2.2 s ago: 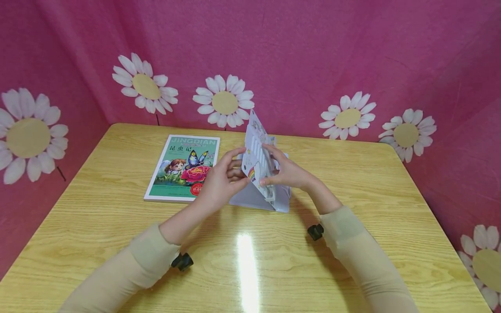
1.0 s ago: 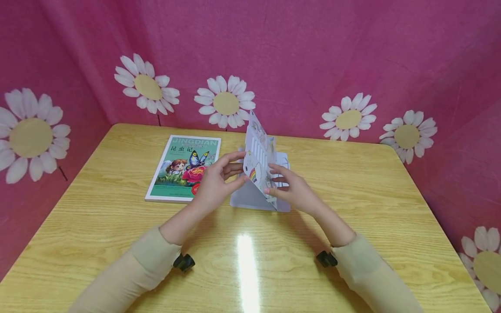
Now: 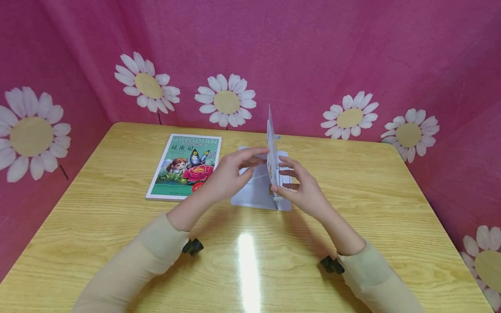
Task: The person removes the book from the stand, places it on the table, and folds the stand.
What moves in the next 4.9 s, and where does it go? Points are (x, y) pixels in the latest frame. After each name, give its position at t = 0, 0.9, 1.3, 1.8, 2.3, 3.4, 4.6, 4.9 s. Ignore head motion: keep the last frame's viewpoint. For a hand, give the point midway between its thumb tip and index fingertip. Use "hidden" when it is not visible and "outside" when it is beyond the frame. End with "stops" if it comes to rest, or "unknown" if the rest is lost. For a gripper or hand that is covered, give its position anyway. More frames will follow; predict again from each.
lavender unicorn folding book stand: (272, 170) (276, 170) (280, 170) stops
left hand: (265, 159) (273, 157) (268, 159) (261, 163) (255, 167) (249, 169) unknown
right hand: (278, 172) (282, 168) (288, 167) (292, 167) (298, 168) stops

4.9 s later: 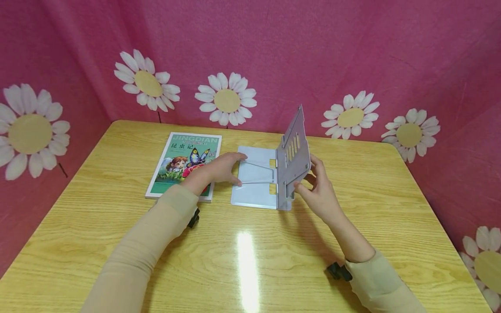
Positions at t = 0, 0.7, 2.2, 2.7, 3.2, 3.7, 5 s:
lavender unicorn folding book stand: (282, 170) (282, 169) (273, 175) (263, 167) (259, 165) (258, 164) (252, 170)
left hand: (249, 170) (249, 170) (236, 150) (248, 137) (254, 136) (248, 139) (226, 149)
right hand: (300, 168) (298, 167) (281, 173) (268, 169) (259, 172) (255, 175) (280, 168)

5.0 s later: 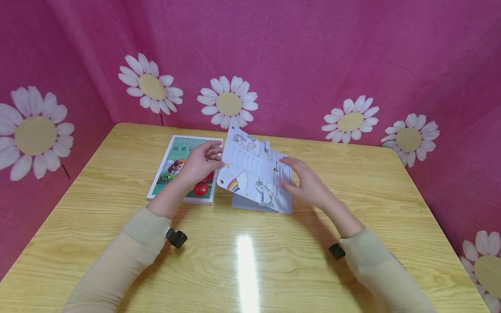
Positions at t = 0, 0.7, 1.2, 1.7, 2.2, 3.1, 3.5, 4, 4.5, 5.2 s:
lavender unicorn folding book stand: (254, 173) (252, 175) (251, 176) (252, 177) (256, 178) (263, 180) stops
left hand: (228, 152) (222, 159) (220, 164) (221, 167) (225, 170) (232, 173) stops
right hand: (282, 171) (286, 170) (284, 175) (282, 175) (287, 174) (296, 175) (296, 175) unknown

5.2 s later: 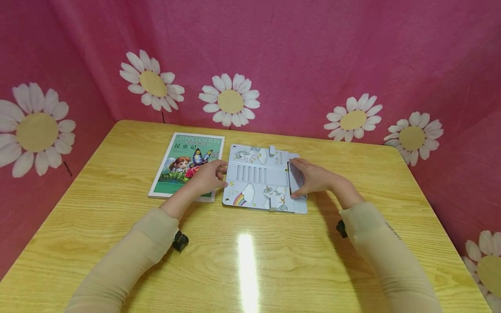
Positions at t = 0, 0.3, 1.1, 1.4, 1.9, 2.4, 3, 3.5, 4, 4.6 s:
left hand: (232, 173) (233, 173) (265, 183) (277, 194) (279, 202) (279, 198) (279, 159) (275, 148) stops

